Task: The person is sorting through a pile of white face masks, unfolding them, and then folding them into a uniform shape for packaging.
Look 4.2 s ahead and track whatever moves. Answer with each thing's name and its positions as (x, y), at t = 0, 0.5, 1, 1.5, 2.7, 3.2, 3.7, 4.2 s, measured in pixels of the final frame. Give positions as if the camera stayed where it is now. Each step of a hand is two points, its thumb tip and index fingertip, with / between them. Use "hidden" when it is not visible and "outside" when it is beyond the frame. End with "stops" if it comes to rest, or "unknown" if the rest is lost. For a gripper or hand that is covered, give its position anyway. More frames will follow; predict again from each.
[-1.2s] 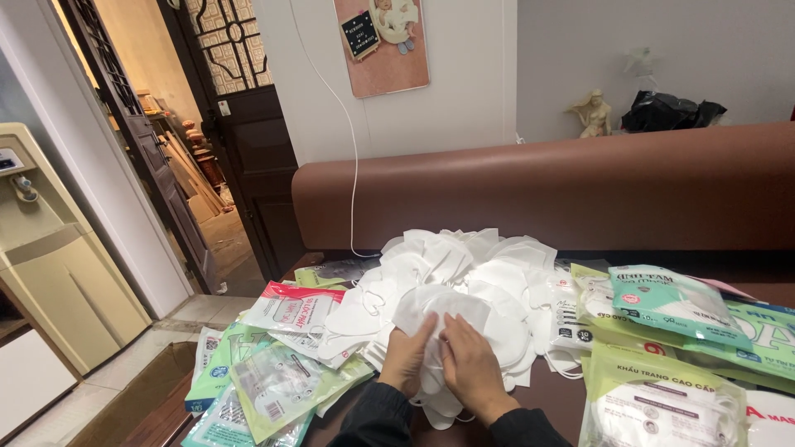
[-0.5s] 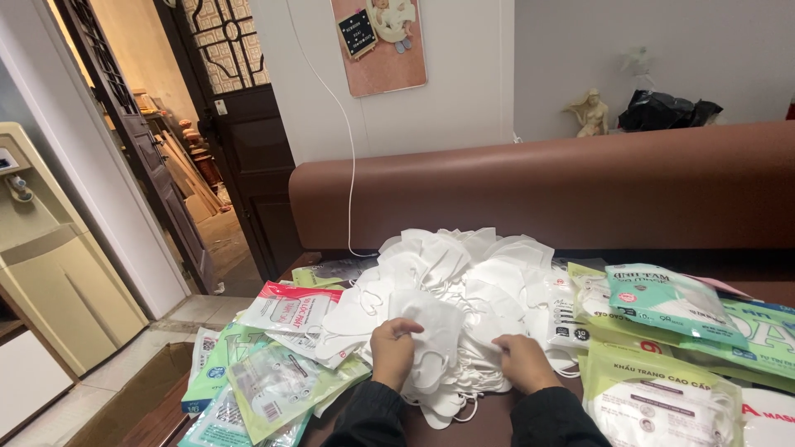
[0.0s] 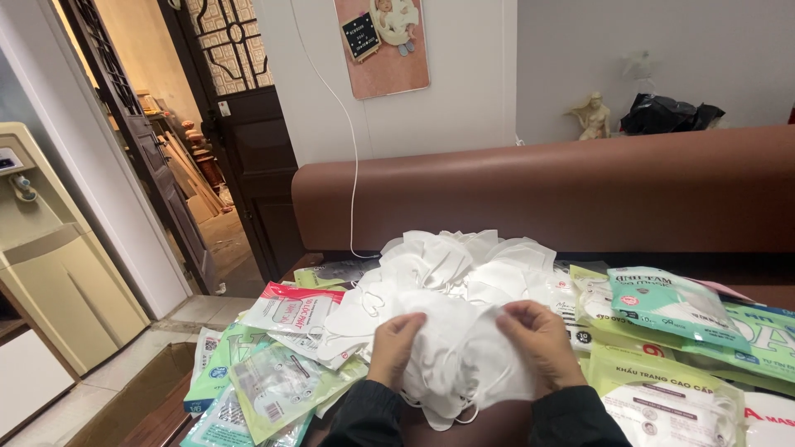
stack of white face masks: (431, 345) (445, 381) (438, 369) (436, 361) (431, 347) (432, 336) (429, 347) (422, 336)
white folded face mask: (494, 351) (459, 365) (448, 350) (455, 345) (449, 333) (499, 302) (433, 333) (426, 323)
left hand: (424, 322)/(426, 316) (451, 336)/(450, 349) (437, 328)/(438, 331) (427, 321)/(428, 324) (417, 311)/(418, 335) (407, 320)/(397, 295) (411, 318)/(401, 299) (401, 316)/(407, 302)
right hand: (498, 320)/(501, 310) (464, 336)/(459, 327) (466, 347)/(471, 332) (478, 331)/(482, 334) (484, 325)/(487, 328) (538, 300)/(530, 299) (492, 323)/(487, 319) (497, 346)/(492, 343)

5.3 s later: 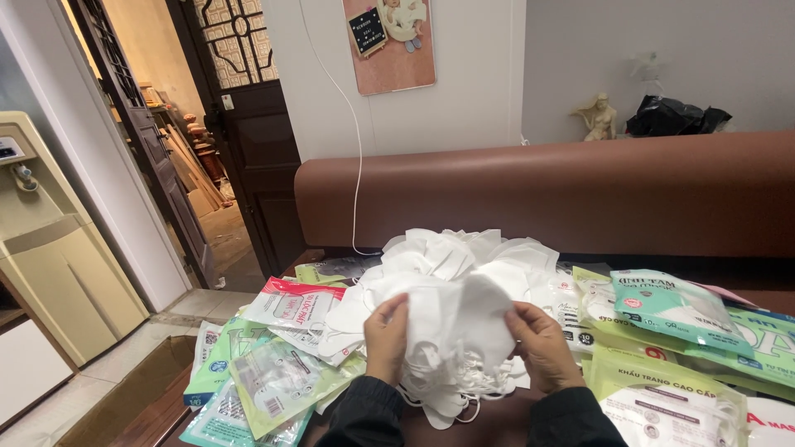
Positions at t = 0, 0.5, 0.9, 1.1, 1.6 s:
stack of white face masks: (427, 329) (431, 333) (446, 349) (430, 337) (425, 332)
white folded face mask: (479, 318) (478, 311) (456, 334) (434, 321) (429, 317)
left hand: (405, 303)/(408, 295) (410, 304)/(422, 320) (439, 310)/(441, 324) (410, 308)/(412, 309) (405, 305)/(408, 303)
right hand: (508, 314)/(499, 309) (508, 310)/(509, 305) (487, 317)/(483, 315) (496, 335)/(498, 322) (494, 336)/(495, 336)

